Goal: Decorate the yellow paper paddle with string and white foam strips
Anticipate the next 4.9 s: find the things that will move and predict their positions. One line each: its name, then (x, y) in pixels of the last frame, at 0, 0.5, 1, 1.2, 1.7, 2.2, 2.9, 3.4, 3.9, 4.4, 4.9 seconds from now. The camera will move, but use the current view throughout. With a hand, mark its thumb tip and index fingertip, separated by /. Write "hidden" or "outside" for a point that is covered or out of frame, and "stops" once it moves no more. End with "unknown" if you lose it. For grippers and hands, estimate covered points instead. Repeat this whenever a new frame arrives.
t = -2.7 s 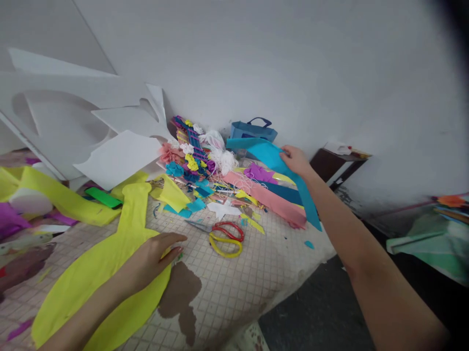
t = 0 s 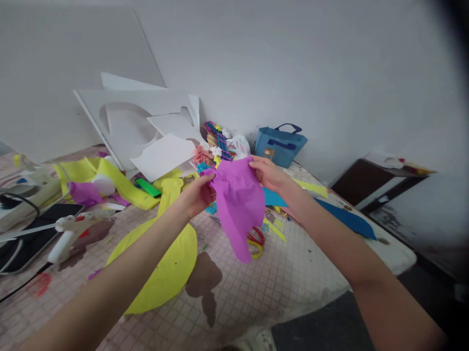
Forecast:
purple paper sheet: (239, 200) (237, 193) (235, 195) (231, 198) (232, 193) (195, 220) (190, 227) (204, 230) (239, 194) (249, 194) (249, 194)
red and yellow scissors: (254, 242) (254, 242) (254, 242) (254, 242) (254, 242) (246, 242) (264, 233) (274, 227) stops
left hand: (217, 174)/(217, 176) (203, 172)/(194, 157) (207, 179)/(203, 173) (210, 187)/(206, 170) (218, 186)/(214, 182) (187, 208)/(184, 208) (180, 225)/(176, 211) (197, 240)/(203, 223) (197, 264)/(210, 247) (179, 250)/(200, 241) (198, 232)/(205, 232)
right hand: (248, 166)/(246, 165) (260, 162)/(260, 149) (262, 162)/(258, 160) (254, 178)/(250, 165) (253, 166)/(251, 167) (241, 236)/(245, 227) unknown

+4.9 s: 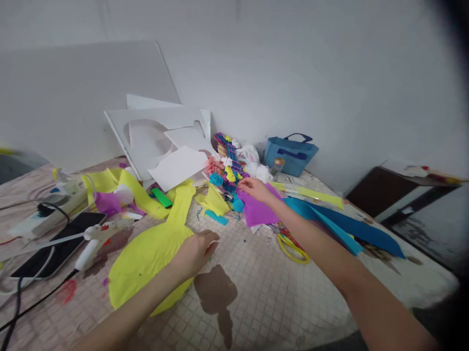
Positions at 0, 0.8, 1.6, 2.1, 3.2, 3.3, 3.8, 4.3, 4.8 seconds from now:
red and yellow scissors: (289, 244) (289, 244) (289, 244) hidden (288, 224) stops
white foam board piece: (178, 167) (184, 151) (226, 281) (225, 285) stops
green utility knife: (161, 198) (161, 198) (161, 198) (161, 198) (159, 195) (159, 194) (183, 190) (236, 213) (234, 218)
white hot glue gun: (99, 236) (99, 236) (99, 236) (99, 236) (99, 236) (99, 236) (99, 236) (99, 237) (75, 247)
left hand: (212, 244)/(219, 244) (210, 251)/(211, 256) (218, 252)/(219, 240) (200, 251)/(210, 247) (213, 264)/(219, 263) (214, 266)/(219, 265) (206, 256)/(211, 254) (99, 249)/(90, 249) (78, 260)/(64, 265)
right hand: (240, 186)/(238, 186) (214, 144)/(215, 144) (285, 235)/(287, 232) unknown

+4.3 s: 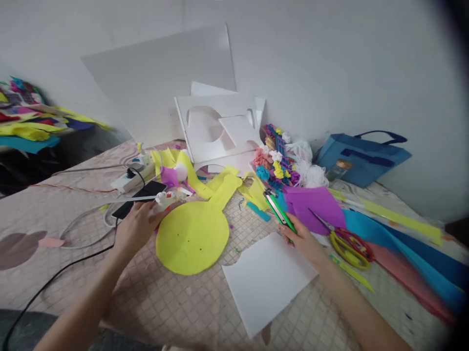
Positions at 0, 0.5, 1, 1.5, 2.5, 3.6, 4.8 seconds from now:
green utility knife: (280, 212) (277, 216) (278, 217) (282, 217) (300, 221) (324, 226) (344, 271)
white hot glue gun: (164, 202) (148, 205) stops
small white foam strip: (185, 192) (185, 192) hidden hidden (272, 213) hidden (263, 224)
left hand: (164, 211)/(157, 210) (149, 216)/(140, 216) (184, 198)/(188, 198) (200, 195)/(197, 193) (268, 224)/(274, 218) (335, 224)/(326, 229) (348, 261)/(334, 266)
right hand: (281, 226)/(278, 215) (278, 228)/(276, 217) (280, 229)/(277, 219) (286, 229)/(281, 218) (310, 233)/(302, 228) (352, 254)/(336, 235) (345, 268)/(338, 258)

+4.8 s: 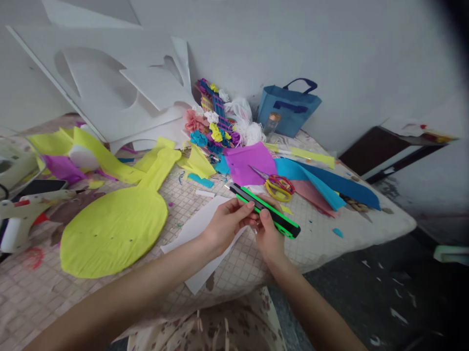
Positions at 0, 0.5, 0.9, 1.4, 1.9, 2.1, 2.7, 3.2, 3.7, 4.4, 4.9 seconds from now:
white foam board piece: (205, 239) (209, 237) (209, 235) (204, 240) (202, 248) (202, 250) (199, 251) (196, 251) (198, 247) (205, 256) (204, 261)
green utility knife: (265, 211) (294, 206) (283, 201) (271, 199) (261, 184) (261, 189) (259, 195) (263, 192) (281, 185) (253, 190) (249, 196)
left hand: (257, 204)/(252, 211) (244, 244)/(246, 223) (228, 253)/(231, 224) (225, 251)/(227, 217) (230, 250)/(224, 217) (232, 249)/(229, 218) (225, 240)/(232, 219) (219, 243)/(233, 222) (201, 206)/(205, 198) (215, 253)/(228, 230) (221, 250)/(229, 225)
right hand: (262, 209)/(259, 202) (295, 202)/(284, 207) (279, 193)/(267, 190) (260, 195)/(258, 192) (250, 181)/(248, 186) (251, 186)/(249, 187) (246, 193)/(239, 189) (252, 190)/(246, 183) (270, 179)/(264, 173) (241, 185)/(234, 180) (234, 195)/(227, 190)

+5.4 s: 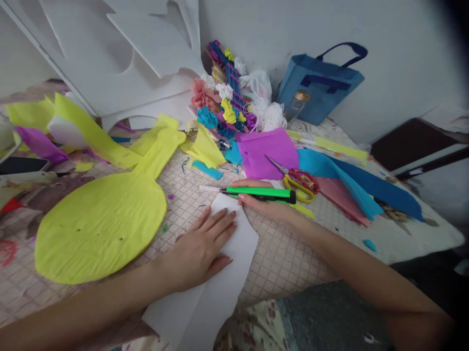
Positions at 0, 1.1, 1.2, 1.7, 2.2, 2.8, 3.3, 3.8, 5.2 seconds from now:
green utility knife: (260, 194) (255, 186) (257, 186) (254, 187) (256, 190) (260, 192) (269, 197) (279, 206) (307, 194)
right hand: (240, 194)/(230, 188) (237, 193)/(226, 186) (238, 192)/(227, 186) (237, 195)/(225, 190) (239, 196)/(227, 191) (242, 198)/(230, 193) (249, 203)/(237, 198) (258, 210)/(246, 202) (289, 183)/(282, 175)

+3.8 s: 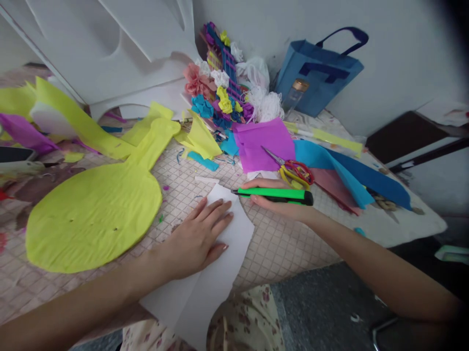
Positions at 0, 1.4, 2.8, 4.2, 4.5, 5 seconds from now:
green utility knife: (274, 195) (302, 183) (281, 191) (255, 186) stops
small white foam strip: hidden (254, 176) (236, 160) stops
left hand: (225, 243)/(234, 220) (255, 215)/(253, 217) (221, 240)/(233, 219) stops
right hand: (253, 199)/(242, 192) (285, 172)/(278, 165) (258, 187)/(250, 179) (233, 187)/(224, 181) stops

